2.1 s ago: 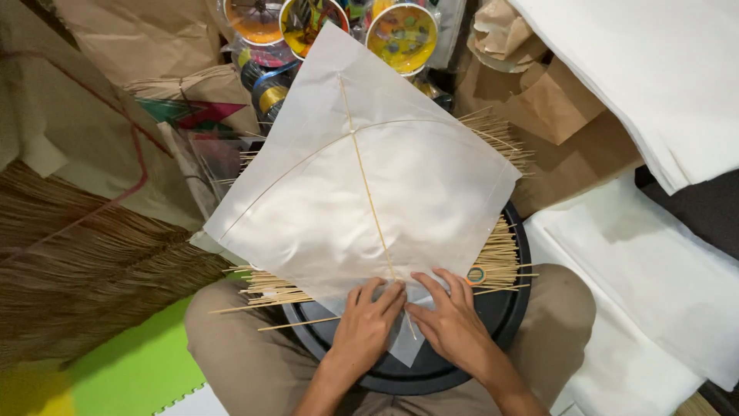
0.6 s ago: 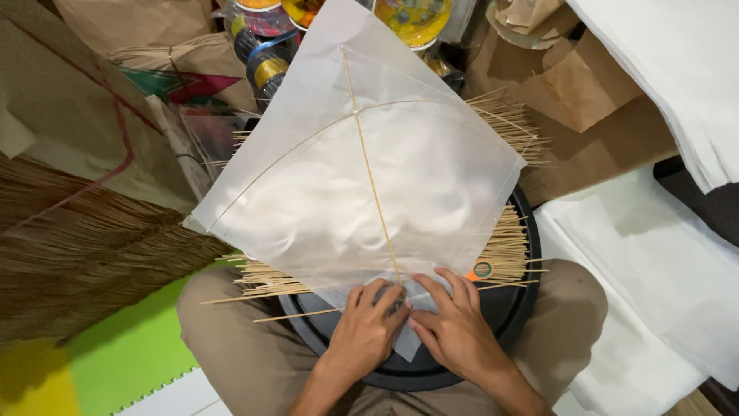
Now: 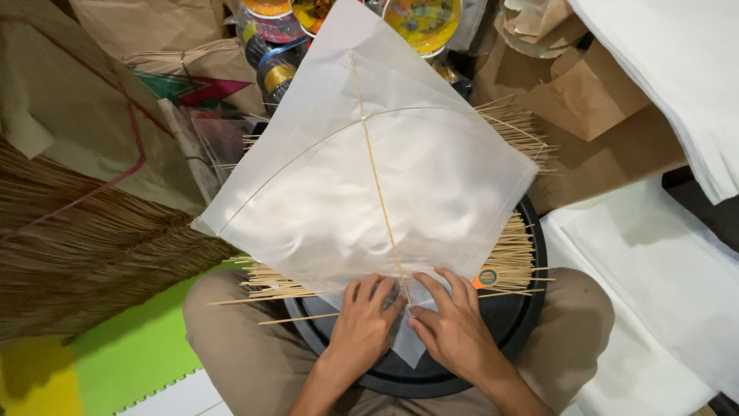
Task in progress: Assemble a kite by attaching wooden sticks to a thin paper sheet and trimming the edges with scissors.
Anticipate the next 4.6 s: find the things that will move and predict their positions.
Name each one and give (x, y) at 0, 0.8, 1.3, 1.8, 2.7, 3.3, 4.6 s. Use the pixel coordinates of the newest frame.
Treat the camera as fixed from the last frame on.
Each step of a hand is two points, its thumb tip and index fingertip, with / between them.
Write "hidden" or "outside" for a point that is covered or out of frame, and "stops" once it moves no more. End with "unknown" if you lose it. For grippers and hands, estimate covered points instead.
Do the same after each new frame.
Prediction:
white paper kite with stick frame: (374, 179) (373, 181) (379, 191) (380, 199) (376, 216) (371, 205) (369, 202)
left hand: (395, 310)/(404, 297) (398, 305)/(408, 287) (394, 293)/(404, 270) (395, 282)/(403, 255) (390, 257)/(393, 258) (401, 292)/(402, 298) (413, 314)/(413, 306)
right hand: (410, 319)/(411, 317) (408, 314)/(410, 305) (407, 313)/(418, 306) (408, 297)/(407, 284) (405, 232)/(412, 240) (406, 260)/(409, 259) (435, 316)/(446, 279)

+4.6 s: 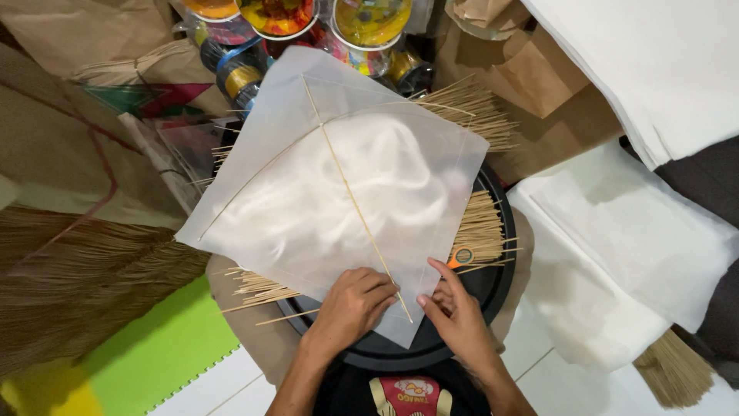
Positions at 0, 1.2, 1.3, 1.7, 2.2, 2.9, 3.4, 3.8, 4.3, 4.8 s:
white paper kite with stick frame: (342, 194) (342, 180) (342, 181) (341, 193) (347, 186) (328, 189) stops
left hand: (397, 299)/(397, 291) (390, 302)/(399, 288) (391, 300)/(396, 287) (393, 298)/(400, 284) (389, 298)/(396, 284) (393, 287)/(394, 270) (396, 287)/(396, 270) (393, 288)/(396, 270) (371, 288)/(392, 270) (382, 285)/(390, 272)
right hand: (420, 297)/(428, 260) (419, 284)/(416, 275) (425, 279)/(426, 275) (450, 254)/(448, 266) (461, 232)/(471, 210) (485, 195)/(485, 176) (471, 202)/(461, 192) (470, 201)/(464, 190) (430, 277)/(421, 260) (407, 290)/(398, 277)

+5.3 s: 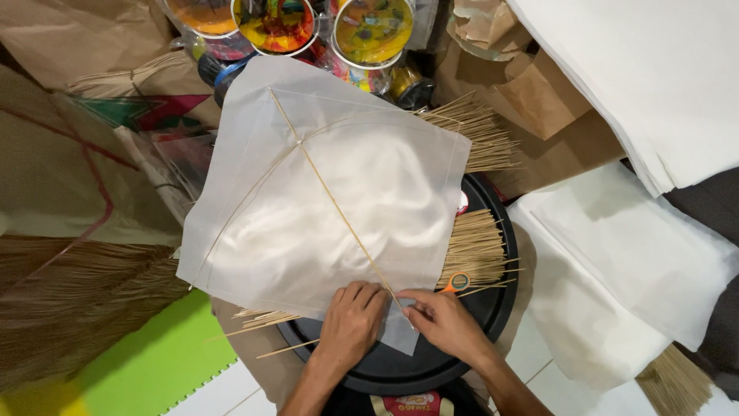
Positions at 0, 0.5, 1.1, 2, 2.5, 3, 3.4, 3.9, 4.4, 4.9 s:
right hand: (404, 311)/(393, 298) (400, 307)/(389, 289) (403, 314)/(391, 287) (403, 313)/(390, 285) (404, 314)/(390, 292) (395, 317)/(389, 292) (389, 326)/(386, 299) (388, 322)/(387, 296) (385, 326)/(382, 291) (382, 325)/(379, 288)

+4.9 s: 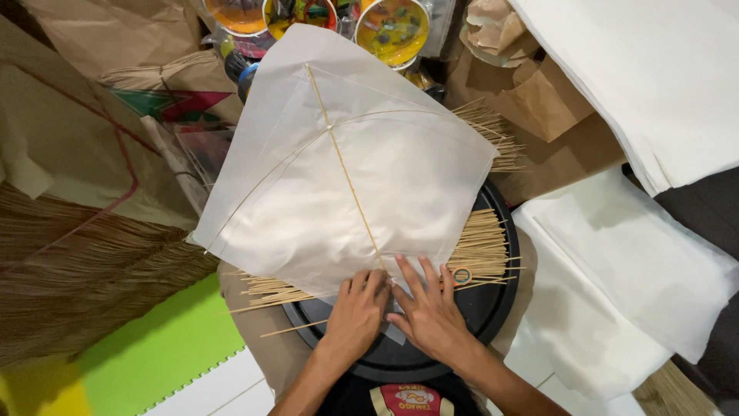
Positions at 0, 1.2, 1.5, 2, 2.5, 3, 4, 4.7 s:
white paper kite with stick frame: (346, 185) (348, 206) (347, 207) (347, 206) stops
left hand: (385, 300)/(388, 276) (389, 304)/(396, 284) (409, 314)/(397, 288) (406, 317)/(396, 285) (409, 321)/(397, 285) (410, 321)/(398, 285) (413, 320)/(400, 286) (407, 309)/(396, 283)
right hand: (387, 316)/(387, 279) (435, 303)/(452, 270) (425, 296)/(443, 257) (425, 298)/(441, 258) (426, 300)/(438, 262) (428, 300)/(439, 263) (425, 302)/(434, 262) (418, 301)/(427, 260)

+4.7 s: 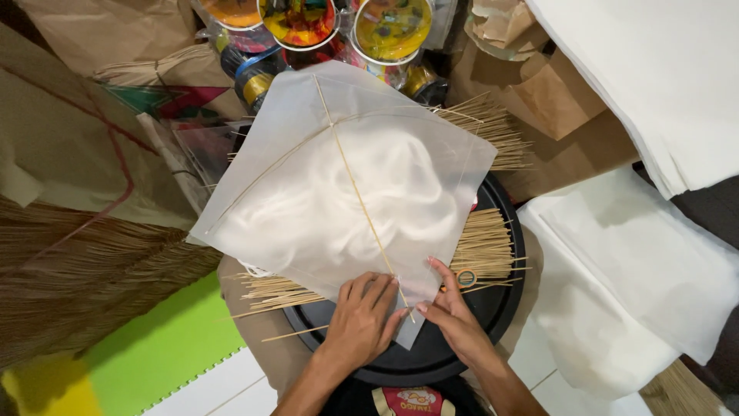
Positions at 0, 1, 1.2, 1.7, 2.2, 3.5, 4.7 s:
white paper kite with stick frame: (350, 199) (353, 195) (352, 195) (352, 187) (356, 197) (362, 211) (358, 212)
left hand: (408, 309)/(397, 282) (406, 309)/(399, 286) (406, 307)/(395, 278) (408, 312)/(393, 277) (378, 275)/(376, 254) (381, 220)/(365, 195) (380, 226)/(364, 201)
right hand: (420, 300)/(429, 258) (423, 299)/(429, 259) (421, 299)/(439, 257) (398, 266)/(395, 250) (394, 256)/(379, 244) (379, 178)/(380, 174) (338, 100)/(339, 92)

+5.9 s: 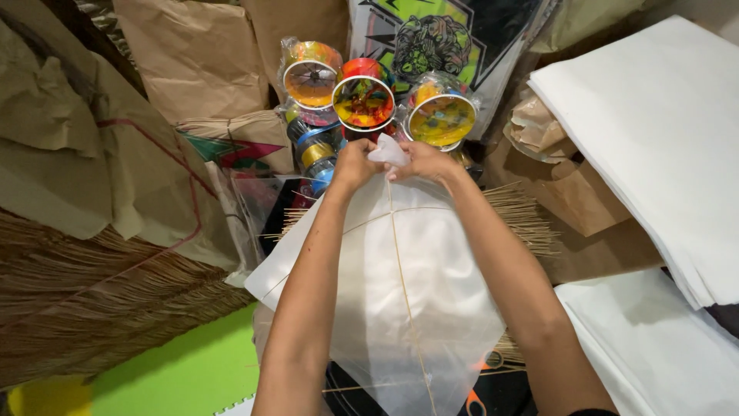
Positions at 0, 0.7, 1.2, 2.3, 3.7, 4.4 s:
left hand: (389, 168)/(381, 153) (388, 163)/(380, 148) (385, 163)/(379, 148) (384, 160)/(376, 140) (376, 150)/(369, 131) (372, 138)/(367, 127)
right hand: (389, 183)/(384, 155) (393, 198)/(379, 174) (394, 200)/(382, 179) (382, 182)/(378, 147) (384, 166)/(387, 130) (382, 171)/(384, 136)

